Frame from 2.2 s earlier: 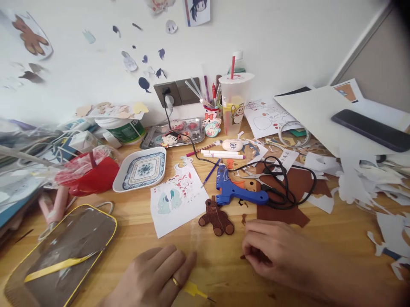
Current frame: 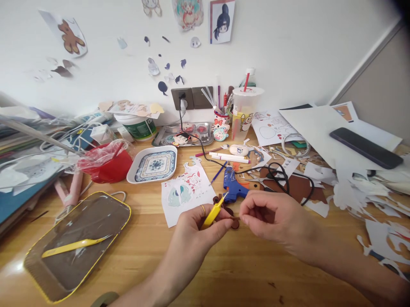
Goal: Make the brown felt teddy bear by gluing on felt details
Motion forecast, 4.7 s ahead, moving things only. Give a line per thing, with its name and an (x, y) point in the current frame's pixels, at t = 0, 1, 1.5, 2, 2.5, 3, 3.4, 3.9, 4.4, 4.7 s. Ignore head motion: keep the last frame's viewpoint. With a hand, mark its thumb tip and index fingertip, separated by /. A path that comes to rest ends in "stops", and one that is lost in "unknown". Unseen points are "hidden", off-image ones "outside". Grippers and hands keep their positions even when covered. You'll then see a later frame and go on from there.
brown felt teddy bear: (227, 214) (227, 214) (233, 230) (229, 239) stops
yellow tweezers: (215, 211) (218, 216) (224, 226) (219, 229) stops
small brown felt detail piece: (238, 218) (245, 223) (248, 226) (237, 235) (236, 232) hidden hidden hidden hidden hidden
left hand: (233, 219)/(229, 221) (224, 231)/(216, 206) (217, 227)/(223, 217) (214, 228)/(221, 227) stops
right hand: (245, 219)/(247, 227) (247, 219)/(249, 225) (254, 225)/(254, 231) (247, 242)/(246, 248) (244, 236)/(244, 243) (257, 248)/(242, 239) (254, 253)/(237, 247) (255, 249)/(238, 241) (256, 254)/(238, 246) (253, 253)/(235, 248)

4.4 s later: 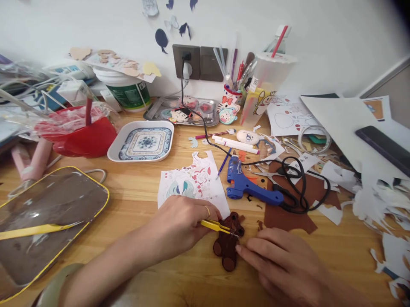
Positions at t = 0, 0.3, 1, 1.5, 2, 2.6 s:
brown felt teddy bear: (228, 241) (228, 241) (228, 241) (229, 231) (214, 199) (86, 55)
yellow tweezers: (217, 227) (217, 226) (216, 227) (208, 213) (163, 188) (56, 134)
left hand: (210, 224)/(223, 227) (210, 224)/(221, 227) (210, 225)/(220, 229) (212, 221)/(213, 209) (190, 191)/(174, 178) (89, 131)/(102, 126)
right hand: (258, 261)/(238, 250) (255, 261)/(235, 252) (273, 258)/(249, 230) (285, 221)/(276, 209) (256, 171)/(236, 181) (120, 39)/(132, 71)

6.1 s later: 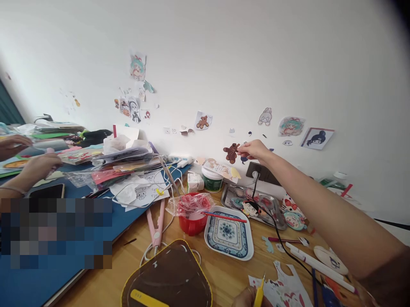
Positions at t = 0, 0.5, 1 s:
brown felt teddy bear: (231, 153) (252, 175) outside
right hand: (236, 147)/(237, 148) (264, 171)/(263, 175) outside

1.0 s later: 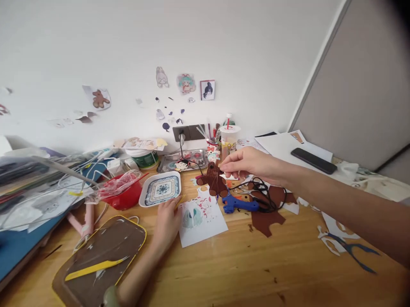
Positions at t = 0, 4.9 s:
brown felt teddy bear: (213, 179) (241, 164)
right hand: (220, 167)/(221, 171) (248, 158)/(246, 160)

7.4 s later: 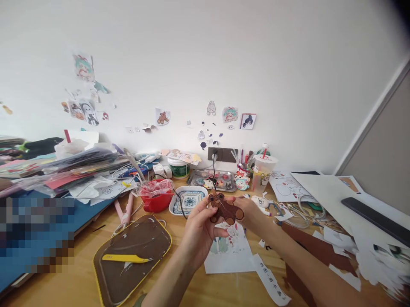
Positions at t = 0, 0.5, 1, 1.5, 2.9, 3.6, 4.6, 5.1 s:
brown felt teddy bear: (225, 210) (233, 213) (232, 215) (228, 215) (233, 223) (234, 219) (224, 217) (227, 217)
left hand: (220, 208)/(222, 195) (238, 227)/(230, 200) (242, 226)/(232, 203) (232, 220)/(224, 202) (234, 232)/(231, 209) (237, 222)/(231, 213) (226, 215)/(222, 210) (223, 211)/(219, 209)
right hand: (226, 208)/(224, 200) (241, 217)/(239, 208) (242, 216)/(237, 216) (238, 217)/(237, 214) (232, 225)/(237, 226) (243, 208)/(241, 220) unknown

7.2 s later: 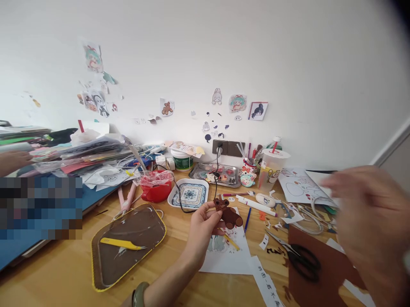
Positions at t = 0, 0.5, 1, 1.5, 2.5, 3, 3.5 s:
brown felt teddy bear: (227, 215) (228, 206) (223, 205) (231, 197) (219, 205) (221, 213) (223, 221)
left hand: (224, 210)/(221, 207) (222, 205)/(220, 200) (220, 211)/(220, 216) (192, 190)/(194, 201) (222, 208)/(221, 201) (226, 216)/(218, 219) (228, 223)/(221, 224)
right hand: (317, 179)/(309, 180) (232, 213)/(234, 228) (228, 214)/(227, 228) (234, 206)/(233, 219) (234, 209)/(229, 206) (231, 213)/(228, 213) (234, 215)/(231, 220)

